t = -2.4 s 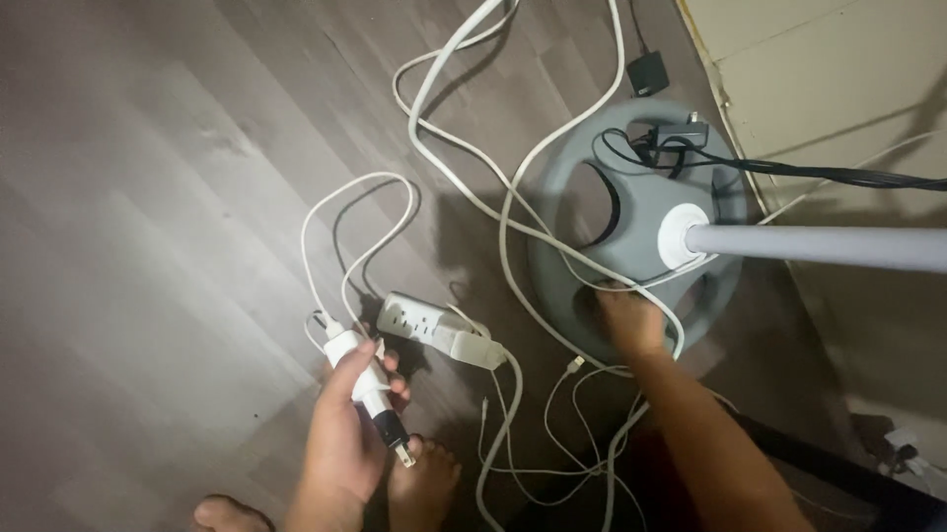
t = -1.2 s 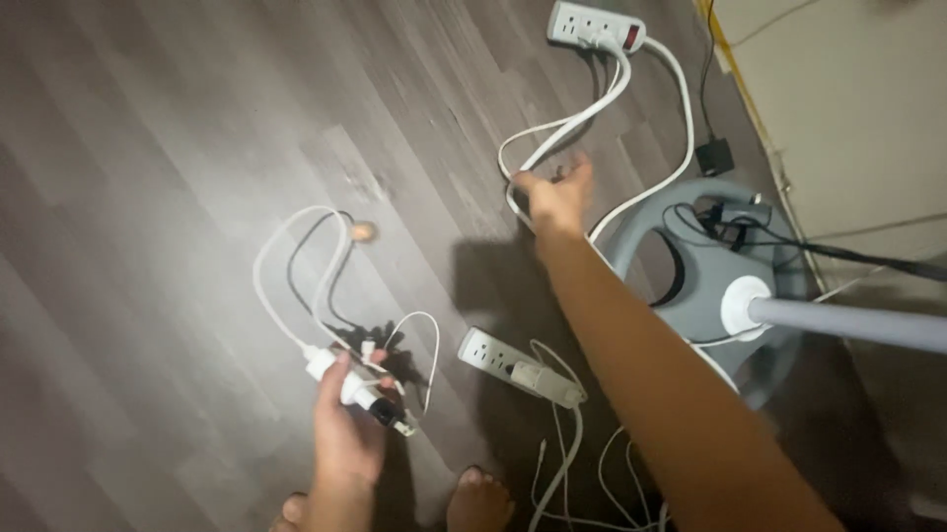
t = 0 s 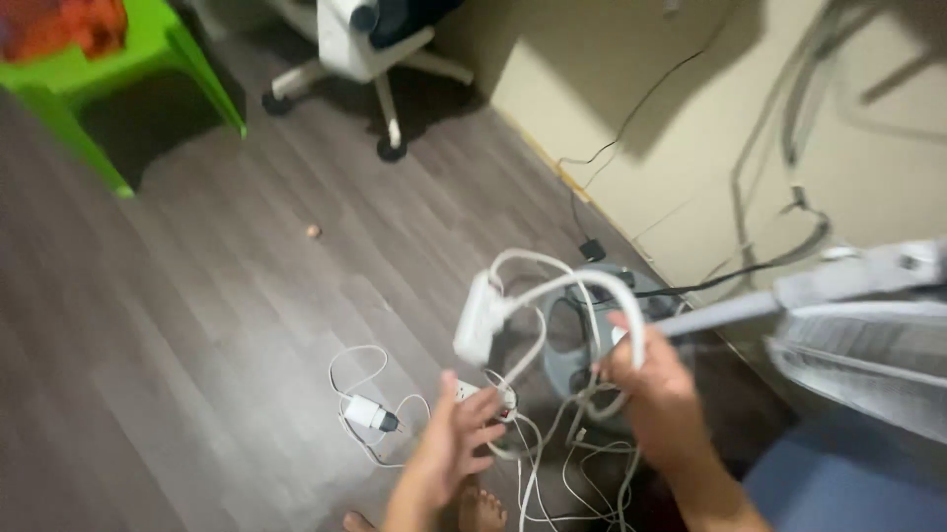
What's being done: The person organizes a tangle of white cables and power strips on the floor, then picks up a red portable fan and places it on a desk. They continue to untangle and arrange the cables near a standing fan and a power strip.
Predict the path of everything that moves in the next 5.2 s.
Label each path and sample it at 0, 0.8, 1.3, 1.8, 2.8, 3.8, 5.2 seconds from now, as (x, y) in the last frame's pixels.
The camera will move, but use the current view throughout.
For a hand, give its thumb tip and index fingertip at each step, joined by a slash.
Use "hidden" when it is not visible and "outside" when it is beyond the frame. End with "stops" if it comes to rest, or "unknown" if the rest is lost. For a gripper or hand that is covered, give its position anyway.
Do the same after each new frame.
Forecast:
white power strip with two plugs and thick cords: (479, 318) (456, 229) (606, 288) (513, 269) (556, 193) (549, 188) (649, 417)
left hand: (445, 381)/(491, 392) (487, 476)/(517, 423) outside outside (528, 437)/(567, 407) (610, 485)/(636, 482) (583, 427)/(596, 415)
right hand: (623, 365)/(612, 324) outside (658, 490)/(691, 401) (931, 471)/(900, 473) (747, 418)/(733, 395) (752, 400)/(765, 322) outside

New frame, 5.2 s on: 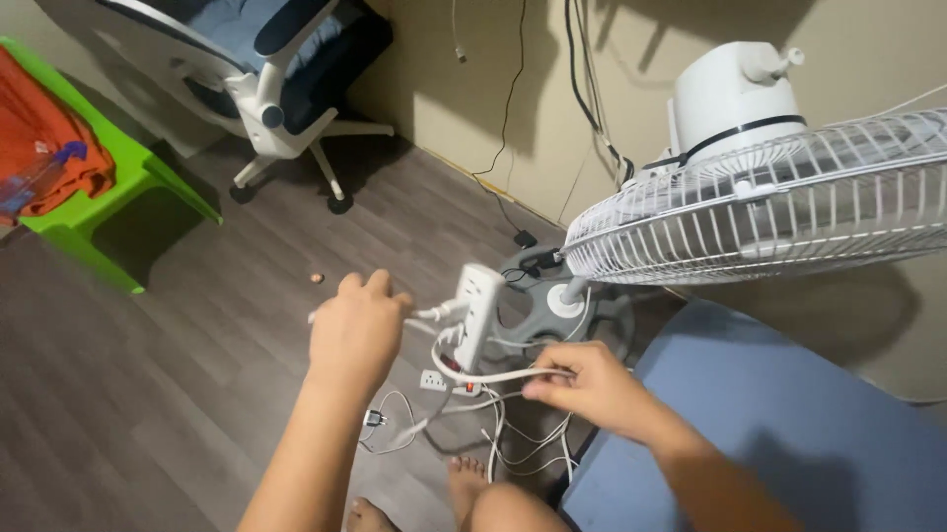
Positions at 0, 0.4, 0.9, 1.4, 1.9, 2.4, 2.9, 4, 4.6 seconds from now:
white power strip with two plugs and thick cords: (473, 318) (500, 393) (550, 374) (543, 375) (499, 270) (445, 214) (468, 315) hidden hidden
left hand: (388, 316)/(404, 311) (473, 327)/(474, 309) (451, 318)/(417, 264) (374, 436)/(366, 427) (412, 263)/(369, 239) (436, 199)/(429, 163) (503, 190)/(499, 123) (711, 92)/(685, 110) (438, 241)/(440, 246)
right hand: (532, 393)/(542, 388) (531, 397)/(515, 314) (568, 359)/(594, 278) (583, 352)/(585, 316) (555, 280)/(556, 268) (511, 368)/(510, 352) (789, 318)/(792, 320) (926, 217)/(925, 204) (695, 339)/(711, 318)

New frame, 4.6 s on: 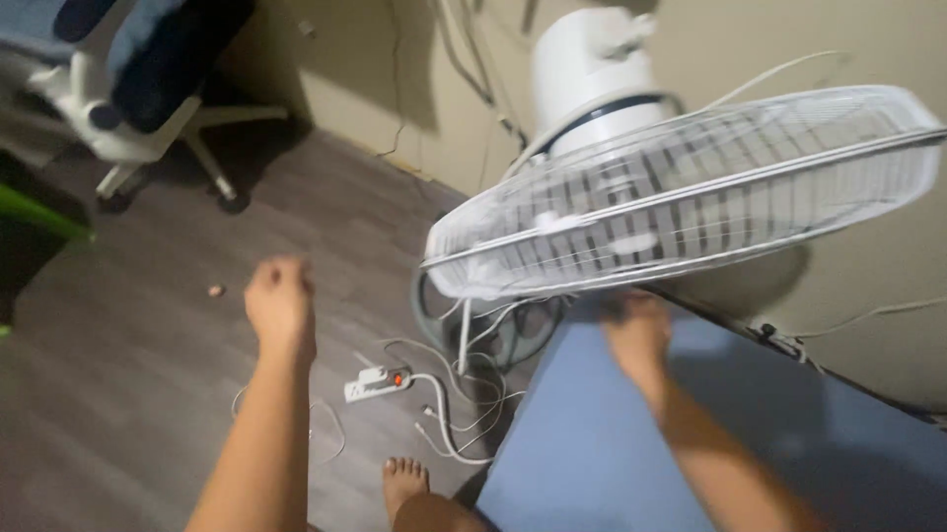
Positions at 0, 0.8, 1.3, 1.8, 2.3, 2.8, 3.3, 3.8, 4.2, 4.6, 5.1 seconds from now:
left hand: (302, 265)/(308, 269) (342, 450)/(345, 444) (369, 331)/(370, 317) (372, 350)/(375, 352) (348, 273)/(366, 282) (365, 328)/(371, 304) (331, 375)/(329, 367) (341, 386)/(350, 378) (310, 393)/(315, 387) (327, 383)/(330, 377) (350, 392)/(350, 385)
right hand: (603, 321)/(617, 299) (378, 274)/(368, 279) (370, 284)/(360, 284) (412, 326)/(412, 310) (507, 408)/(500, 392) (503, 361)/(506, 350) (471, 405)/(466, 387) (433, 422)/(430, 390) (409, 396)/(422, 367) (376, 309)/(381, 311) (385, 321)/(393, 301)

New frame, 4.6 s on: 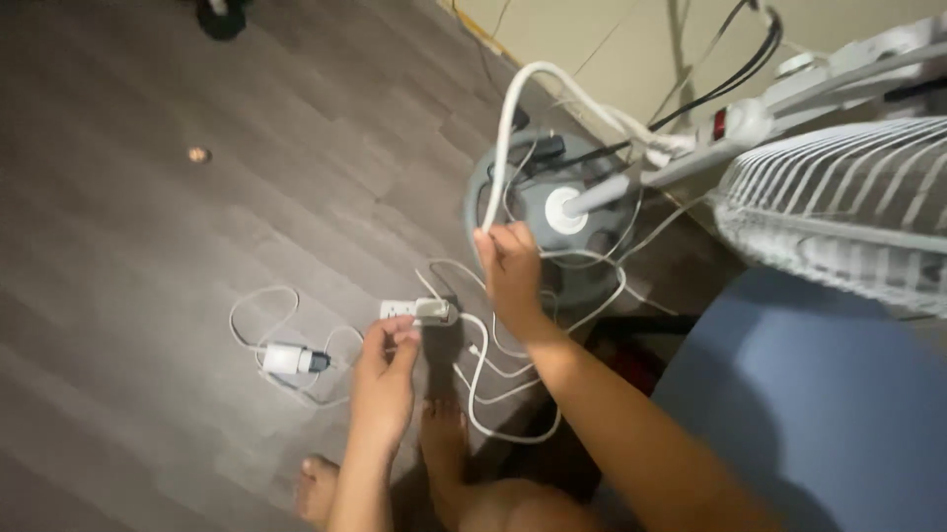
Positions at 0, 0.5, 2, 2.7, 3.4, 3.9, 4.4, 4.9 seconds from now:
white charger with black plug adapter and thin cable: (291, 359) (291, 359) (291, 359) (291, 359) (316, 389) stops
left hand: (413, 337)/(410, 326) (425, 343)/(417, 330) (281, 466)/(300, 449) (295, 410)/(313, 400) (300, 405)/(315, 395) (251, 422)/(255, 415) (245, 404)/(280, 366) (382, 336)/(445, 312)
right hand: (480, 238)/(481, 241) (486, 256)/(498, 229) (337, 456)/(333, 466) (307, 375)/(304, 340) (329, 403)/(325, 366) (319, 406)/(319, 378) (413, 430)/(405, 415) (607, 370)/(612, 357)

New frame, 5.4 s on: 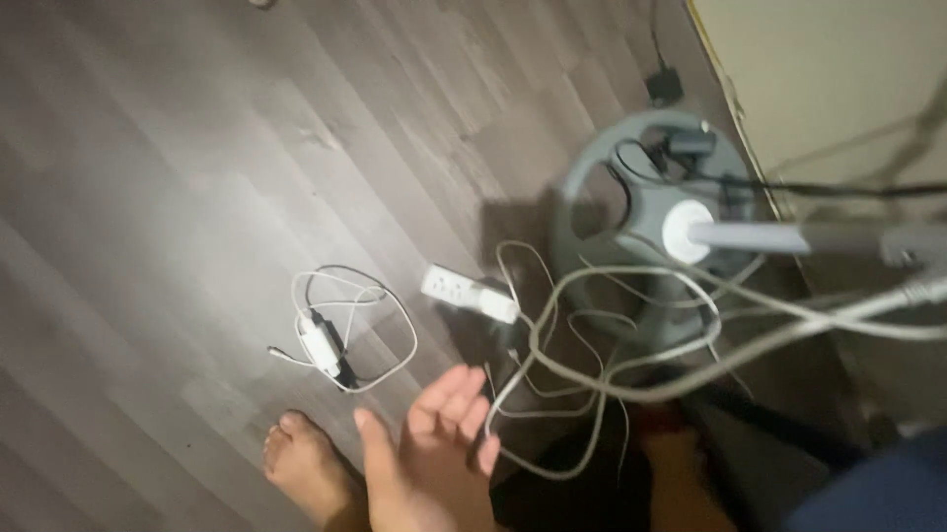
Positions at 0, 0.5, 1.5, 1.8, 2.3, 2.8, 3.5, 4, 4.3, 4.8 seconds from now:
red portable speaker with strap and charging cable: (658, 426) (663, 434) hidden (233, 384) (653, 164) (626, 153) (469, 400) (472, 246) hidden hidden
left hand: (363, 407)/(460, 377) (365, 388)/(427, 365) (7, 467)/(134, 344) (293, 484)/(386, 529) (109, 484)/(81, 430) (431, 471)/(404, 386) (451, 480)/(346, 342) (479, 335)/(435, 219) unknown
right hand: (619, 425)/(626, 405) (640, 408)/(644, 379) unknown

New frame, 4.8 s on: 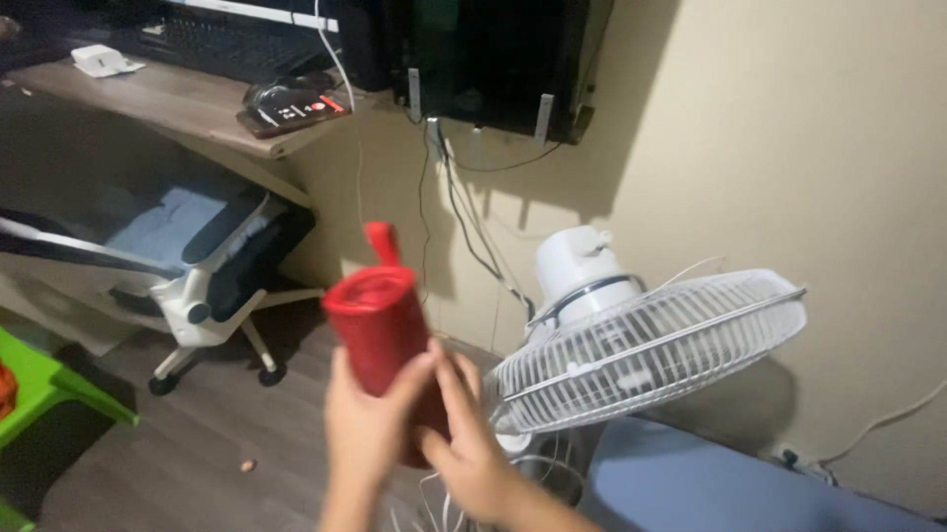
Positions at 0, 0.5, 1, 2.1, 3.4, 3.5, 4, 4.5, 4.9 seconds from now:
red portable speaker with strap and charging cable: (391, 358) (324, 304) (405, 209) (504, 162) (505, 147) (503, 148) (506, 159) (507, 168) (502, 176)
left hand: (427, 358)/(387, 339) (330, 312)/(335, 275) (413, 214)/(423, 193) (513, 169)/(496, 102) (516, 154)/(503, 99) (514, 154)/(504, 101) (516, 172)/(498, 113) (508, 181)/(489, 142) (501, 169)/(496, 132)
right hand: (431, 428)/(447, 360) (372, 240)/(377, 215) (455, 136)/(452, 138) (548, 110)/(549, 114) (559, 95)/(556, 81) (553, 97)/(550, 82) (552, 112)/(545, 98) (551, 111)/(555, 94) (547, 113)/(549, 111)

